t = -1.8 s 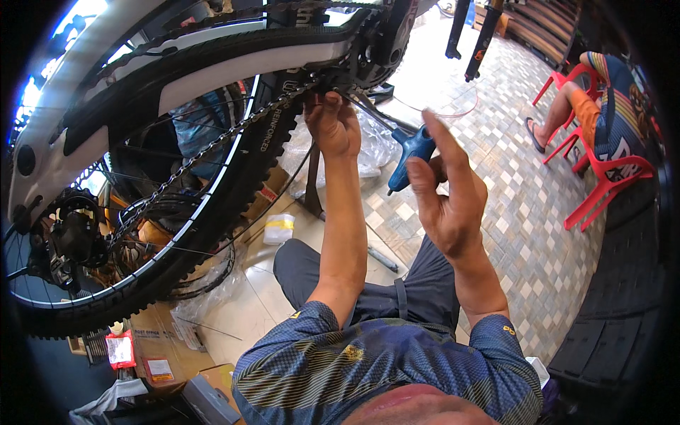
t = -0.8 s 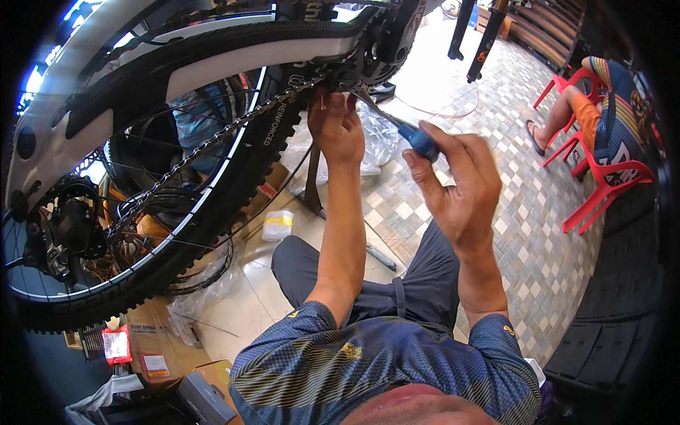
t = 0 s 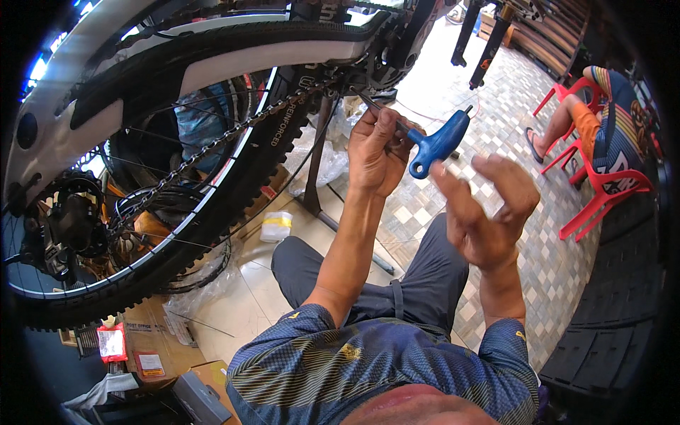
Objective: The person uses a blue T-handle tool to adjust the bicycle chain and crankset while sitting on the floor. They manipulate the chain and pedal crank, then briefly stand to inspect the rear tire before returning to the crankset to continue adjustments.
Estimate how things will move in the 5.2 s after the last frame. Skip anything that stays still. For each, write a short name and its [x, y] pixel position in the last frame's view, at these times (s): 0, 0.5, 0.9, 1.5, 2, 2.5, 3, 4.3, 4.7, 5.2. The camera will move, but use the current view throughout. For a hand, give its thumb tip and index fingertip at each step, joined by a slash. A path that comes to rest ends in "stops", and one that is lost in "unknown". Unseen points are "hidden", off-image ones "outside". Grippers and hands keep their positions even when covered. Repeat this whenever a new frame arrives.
blue T-handle hex wrench: [433, 142] [431, 150] [425, 156] [429, 140] [407, 161] [419, 145] [416, 154] [409, 161] [410, 158] [410, 155]
bicycle crank with metal pedal: [412, 35] [412, 35] [412, 35] [412, 35] [412, 35] [412, 35] [416, 28] [432, 32] [458, 31] [439, 89]
left hand: [379, 112]/[390, 113] [381, 107]/[396, 105] [375, 105]/[392, 106] [367, 105]/[382, 103] [361, 106]/[378, 105] [367, 113]/[372, 108] [370, 116]/[376, 110] [364, 116]/[371, 111] stops
right hand: [465, 185]/[451, 163] [426, 172]/[414, 195] [434, 160]/[438, 125] [432, 153]/[452, 112] [425, 176]/[435, 135] [418, 164]/[424, 166] outside [514, 5]/outside [501, 42]/[503, 33] [465, 108]/[467, 103]

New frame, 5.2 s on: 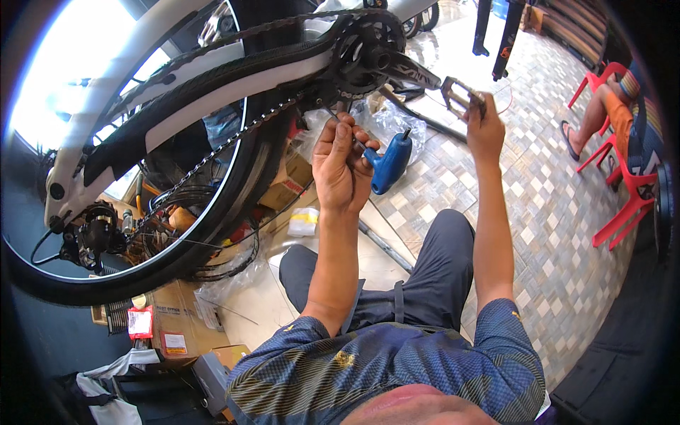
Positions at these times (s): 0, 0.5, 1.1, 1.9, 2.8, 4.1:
blue T-handle hex wrench: [387, 163] [400, 154] [394, 147] [392, 146] [392, 142] [390, 164]
bicycle crank with metal pedal: [438, 85] [380, 108] [293, 213] stops
left hand: [335, 126]/[345, 119] [349, 119]/[356, 113] [344, 112]/[357, 111] [207, 209]/[211, 194] [224, 208]/[243, 193] [353, 122]/[371, 118]
right hand: [472, 102]/[475, 97] [410, 174]/[412, 163] [408, 165]/[394, 143] [388, 141]/[388, 106] [376, 137]/[372, 106] [359, 161]/[388, 160]

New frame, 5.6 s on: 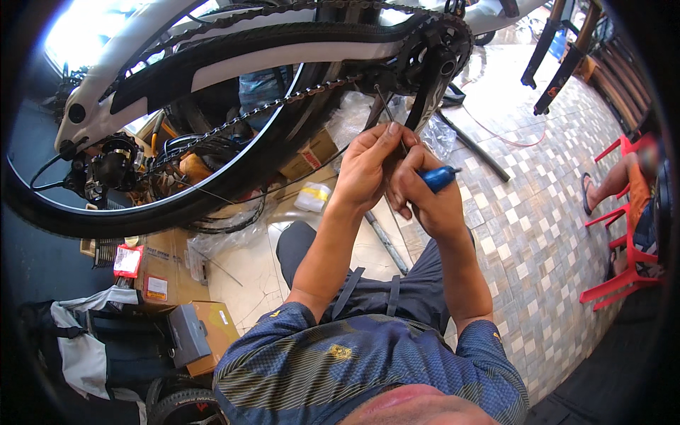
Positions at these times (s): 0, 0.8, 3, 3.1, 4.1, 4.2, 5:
blue T-handle hex wrench: [433, 176] [338, 235] [211, 265] [218, 265] [245, 255] [246, 255] [260, 236]
bicycle crank with metal pedal: [425, 106] [415, 156] [477, 116] [462, 126] outside outside [529, 19]
left hand: [391, 126]/[409, 141] [327, 194]/[340, 208] [156, 241]/[181, 247] [168, 239]/[192, 248] [208, 217]/[223, 219] [210, 218]/[224, 219] [218, 189]/[234, 161]
right hand: [401, 175]/[398, 172] [418, 217]/[420, 178] [503, 137]/[500, 130] [480, 151]/[478, 143] [494, 2]/outside [496, 4]/outside [569, 38]/[568, 39]

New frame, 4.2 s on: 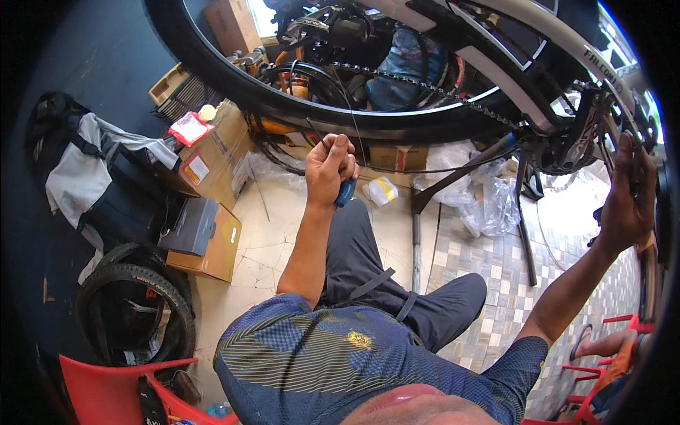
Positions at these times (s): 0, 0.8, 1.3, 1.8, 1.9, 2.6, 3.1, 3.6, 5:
blue T-handle hex wrench: [345, 187] [382, 179] [400, 162] [387, 147] [385, 146] [368, 145] [358, 133] [322, 127] [314, 121]
bicycle crank with metal pedal: [603, 125] [631, 170] [631, 171] [628, 174] [628, 174] [621, 192] [597, 209] [571, 217] [548, 218]
bicycle chain: [430, 86] [430, 86] [434, 87] [423, 84] [420, 84] [420, 99] [425, 82] [417, 79] [430, 87]
left hand: [339, 136]/[349, 147] [382, 120]/[401, 112] [376, 97]/[389, 69] [359, 80]/[375, 58] [358, 80]/[376, 61] [339, 88]/[357, 81] [324, 79]/[334, 60] [295, 66]/[307, 53] [320, 59]/[314, 54]
right hand: [622, 149]/[628, 138] [647, 200]/[646, 201] [644, 200]/[644, 201] [640, 208]/[642, 209] [641, 208]/[643, 208] [629, 217]/[632, 216] [604, 230]/[605, 229] [577, 237]/[576, 236] [551, 238]/[551, 237]

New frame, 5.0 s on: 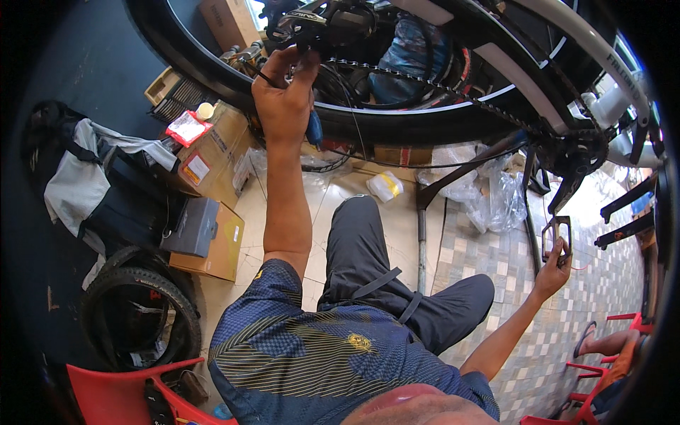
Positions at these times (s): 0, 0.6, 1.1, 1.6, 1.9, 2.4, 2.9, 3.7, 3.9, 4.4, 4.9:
blue T-handle hex wrench: [313, 126] [310, 123] [310, 124] [310, 124] [315, 125] [316, 126] [314, 129] [423, 236] [451, 268] hidden hidden
bicycle crank with metal pedal: [557, 221] [553, 220] [543, 219] [510, 205] [513, 184] [601, 132] [646, 153] [602, 215] [553, 238] [490, 230] [511, 228]
left hand: [318, 59]/[311, 52] [338, 49]/[319, 35] [337, 47]/[311, 33] [330, 48]/[305, 38] [339, 47]/[312, 35] [341, 50]/[310, 36] [332, 50]/[302, 34] [421, 218]/[417, 211] [449, 288]/[440, 277] [362, 285]/[345, 273] [202, 293]/[199, 292]
right hand: [559, 242]/[559, 241] [555, 242]/[556, 239] [543, 241]/[545, 237] [495, 236]/[504, 238] [495, 221]/[511, 216] [611, 170]/[621, 161] unknown

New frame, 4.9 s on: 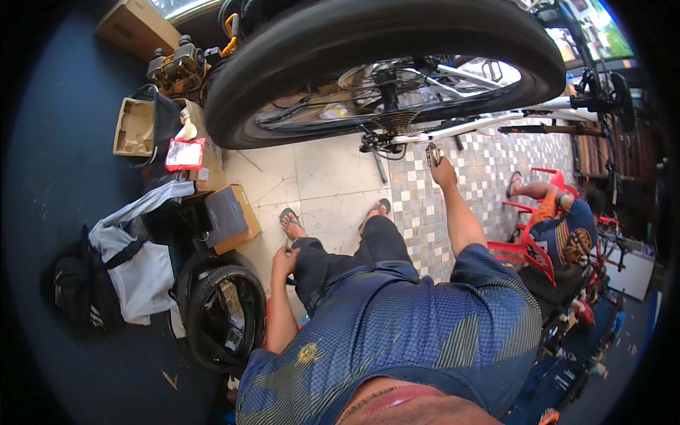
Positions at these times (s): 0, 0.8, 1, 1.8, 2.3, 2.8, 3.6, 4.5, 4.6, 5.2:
blue T-handle hex wrench: hidden [252, 268] [259, 274] [273, 291] [276, 298] [287, 290] [281, 287] stops
left hand: [299, 249]/[290, 250] [260, 238]/[254, 244] [265, 242]/[261, 248] [273, 262]/[273, 269] [277, 269]/[277, 275] [294, 264]/[291, 269] [286, 263]/[283, 267] stops
right hand: [433, 166]/[438, 162] [438, 178]/[448, 168] [444, 181]/[452, 165] [461, 169]/[465, 166] [465, 174]/[478, 173] [460, 169]/[479, 169] [478, 172]/[481, 158] [468, 176]/[474, 171] [466, 173]/[473, 170] [460, 172]/[473, 172]

